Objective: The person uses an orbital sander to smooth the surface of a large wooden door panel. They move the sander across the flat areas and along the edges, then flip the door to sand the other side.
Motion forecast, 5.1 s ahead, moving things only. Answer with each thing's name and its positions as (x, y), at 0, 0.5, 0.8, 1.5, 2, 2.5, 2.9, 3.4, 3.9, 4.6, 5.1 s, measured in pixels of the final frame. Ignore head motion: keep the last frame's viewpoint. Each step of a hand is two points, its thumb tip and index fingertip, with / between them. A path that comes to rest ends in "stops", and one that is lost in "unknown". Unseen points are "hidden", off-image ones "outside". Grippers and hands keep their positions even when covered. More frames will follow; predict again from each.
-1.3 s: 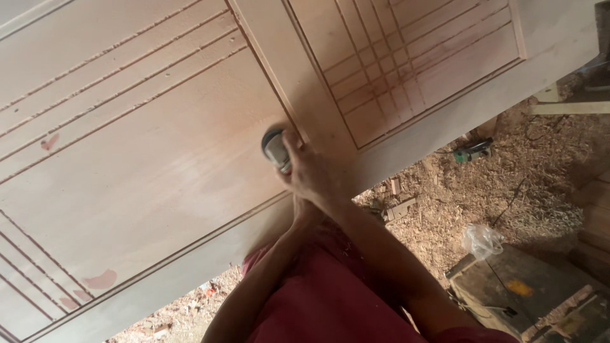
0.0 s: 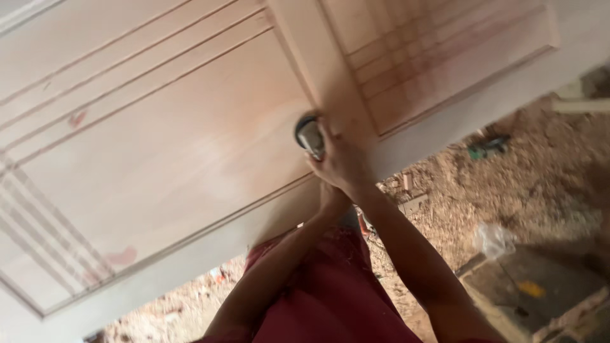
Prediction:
handheld electric sander with round black disc: (311, 137) (233, 187) (198, 196) (161, 211) (150, 218) (215, 195) (260, 178) (187, 201) (270, 162) (114, 144) (229, 68)
left hand: (348, 174)/(345, 166) (297, 204)/(285, 193) (262, 210)/(251, 200) (218, 224)/(206, 212) (210, 221)/(206, 212) (272, 213)/(271, 204) (297, 212)/(298, 203) (250, 221)/(251, 213) (294, 202)/(295, 193) (196, 161)/(195, 155) (291, 100)/(288, 96)
right hand: (308, 158)/(320, 121) (228, 208)/(227, 169) (191, 217)/(187, 181) (150, 233)/(147, 199) (142, 240)/(132, 204) (206, 218)/(209, 182) (247, 194)/(263, 164) (183, 221)/(176, 186) (255, 175)/(278, 151) (104, 160)/(96, 124) (212, 75)/(228, 39)

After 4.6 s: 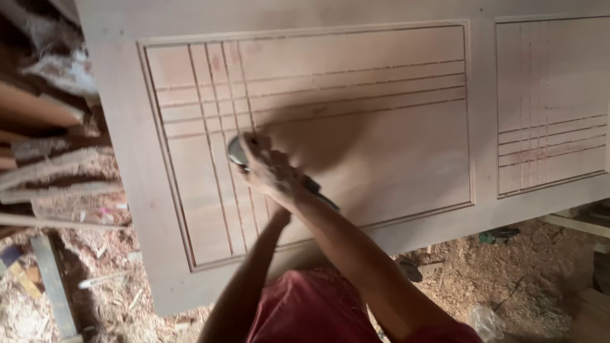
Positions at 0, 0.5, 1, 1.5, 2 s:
handheld electric sander with round black disc: (242, 153) (355, 115) (257, 130) (324, 103) (357, 83)
left hand: (303, 183)/(297, 178) (399, 153)/(390, 148) (318, 168)/(308, 165) (376, 151)/(366, 148) (385, 131)/(377, 130)
right hand: (240, 168)/(245, 134) (350, 119)/(370, 96) (258, 145)/(263, 107) (324, 117)/(338, 80) (348, 84)/(372, 69)

